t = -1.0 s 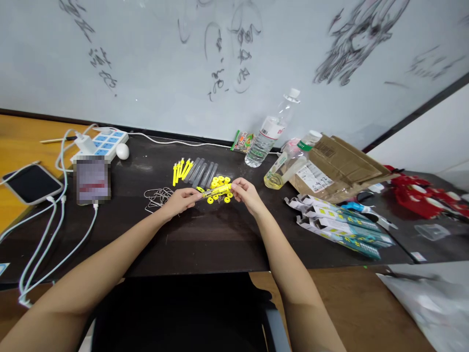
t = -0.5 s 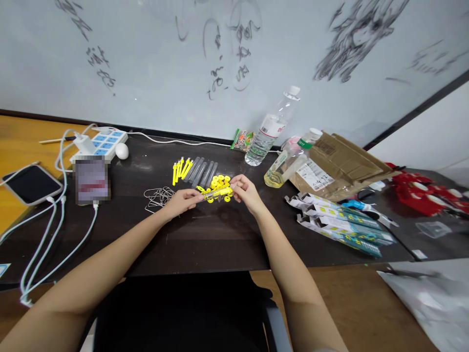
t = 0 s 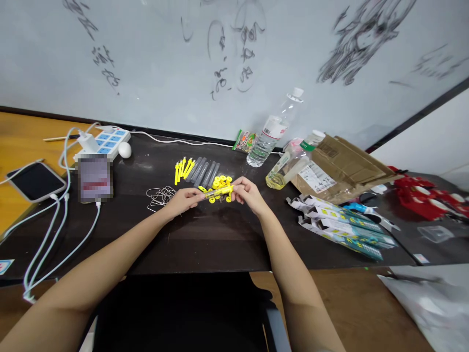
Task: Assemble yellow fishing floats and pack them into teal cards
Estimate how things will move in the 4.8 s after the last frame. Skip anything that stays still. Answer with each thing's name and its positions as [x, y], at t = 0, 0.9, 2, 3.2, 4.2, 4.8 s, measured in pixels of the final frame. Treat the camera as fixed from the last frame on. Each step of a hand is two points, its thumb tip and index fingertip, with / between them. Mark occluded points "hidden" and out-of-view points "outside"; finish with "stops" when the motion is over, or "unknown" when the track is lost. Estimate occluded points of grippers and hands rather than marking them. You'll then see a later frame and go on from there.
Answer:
right hand: [233, 187]/[233, 187] [233, 183]/[236, 191] [230, 185]/[235, 189] [232, 185]/[237, 200] [234, 187]/[233, 185] [233, 185]/[237, 190]

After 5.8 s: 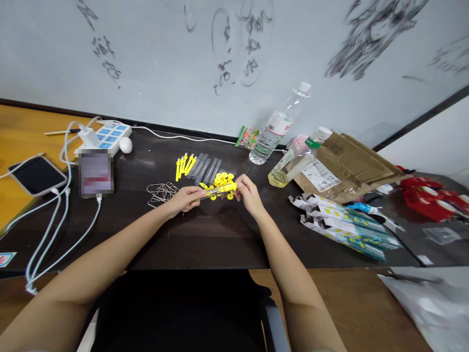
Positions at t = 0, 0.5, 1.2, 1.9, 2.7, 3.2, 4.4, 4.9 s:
yellow and clear fishing float assembly: [218, 191] [218, 192] [217, 188] [213, 193] [210, 199] stops
left hand: [206, 192]/[206, 197] [206, 193]/[204, 198] [207, 191]/[205, 196] [212, 202]/[216, 187] [218, 203]/[221, 189] stops
right hand: [237, 181]/[238, 189] [235, 184]/[236, 192] [231, 185]/[230, 180] [226, 191]/[228, 185] [224, 195]/[223, 188] [224, 196]/[226, 193] [219, 199]/[224, 196] [224, 197]/[226, 193]

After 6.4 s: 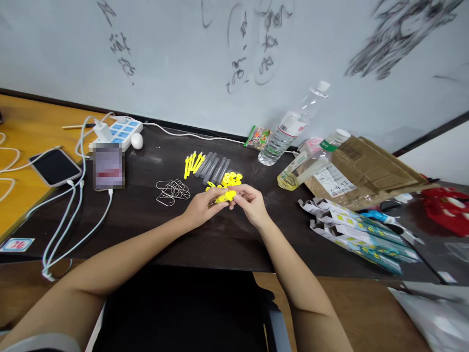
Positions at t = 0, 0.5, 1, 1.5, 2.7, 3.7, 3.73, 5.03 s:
right hand: [234, 198]/[230, 191] [229, 199]/[241, 199] [234, 199]/[230, 191] [230, 200]/[241, 200] [233, 204]/[234, 191] [231, 203]/[238, 194] [231, 203]/[236, 192] [229, 203]/[235, 197]

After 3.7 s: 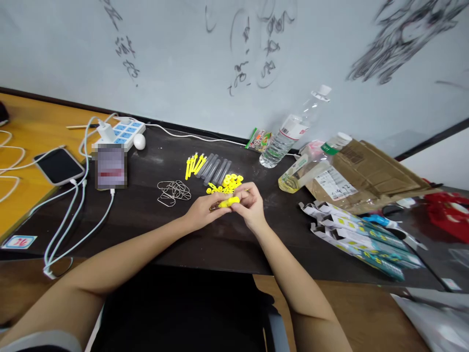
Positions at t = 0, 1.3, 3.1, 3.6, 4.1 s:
yellow and clear fishing float assembly: [221, 204] [219, 201] [172, 180] [151, 181] [154, 186]
left hand: [229, 210]/[231, 198] [227, 207]/[231, 192] [178, 161]/[182, 156] [156, 162]/[159, 157] [161, 170]/[163, 164]

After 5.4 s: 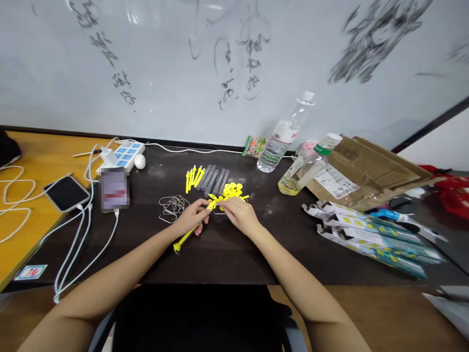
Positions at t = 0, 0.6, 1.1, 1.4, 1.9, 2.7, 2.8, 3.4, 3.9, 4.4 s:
yellow and clear fishing float assembly: [194, 227] [192, 232] [194, 232] [196, 229] [197, 228] [195, 228] [198, 228] [203, 228] [201, 228] [204, 232]
left hand: [214, 209]/[212, 207] [216, 213]/[212, 213] [216, 212]/[213, 213] [213, 206]/[210, 209] [211, 205]/[210, 214] [211, 208]/[205, 221] [212, 211]/[212, 217] [219, 216]/[219, 219] [219, 218]/[218, 223] [218, 213]/[224, 226]
right hand: [223, 208]/[216, 206] [219, 212]/[213, 210] [216, 214]/[211, 209] [213, 209]/[219, 210] [211, 209]/[217, 214] [215, 208]/[220, 211] [216, 207]/[220, 208] [219, 209]/[216, 207] [219, 209]/[222, 210] [223, 202]/[216, 203]

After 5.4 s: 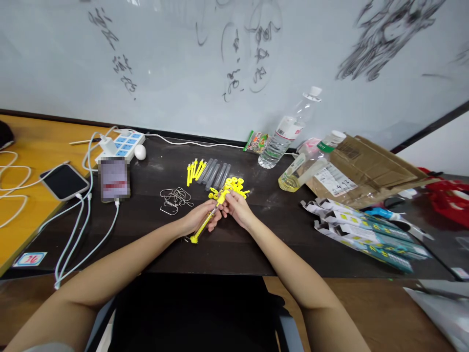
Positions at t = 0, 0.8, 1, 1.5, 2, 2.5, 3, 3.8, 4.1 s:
yellow and clear fishing float assembly: [209, 217] [242, 195] [242, 194] [237, 187] [245, 197] [244, 198] [243, 195] stops
left hand: [219, 205]/[222, 210] [224, 213]/[227, 213] [226, 217]/[227, 216] [220, 208]/[217, 197] [226, 225]/[226, 222] [226, 224]/[221, 229] [225, 218]/[221, 223] [224, 212]/[220, 221] [223, 213]/[219, 223]
right hand: [225, 194]/[222, 198] [265, 174]/[252, 177] [262, 176]/[251, 177] [266, 178]/[259, 176] [269, 179]/[261, 180] [260, 176]/[251, 181] [249, 181]/[244, 185] [241, 187]/[244, 188] [239, 189]/[243, 189]

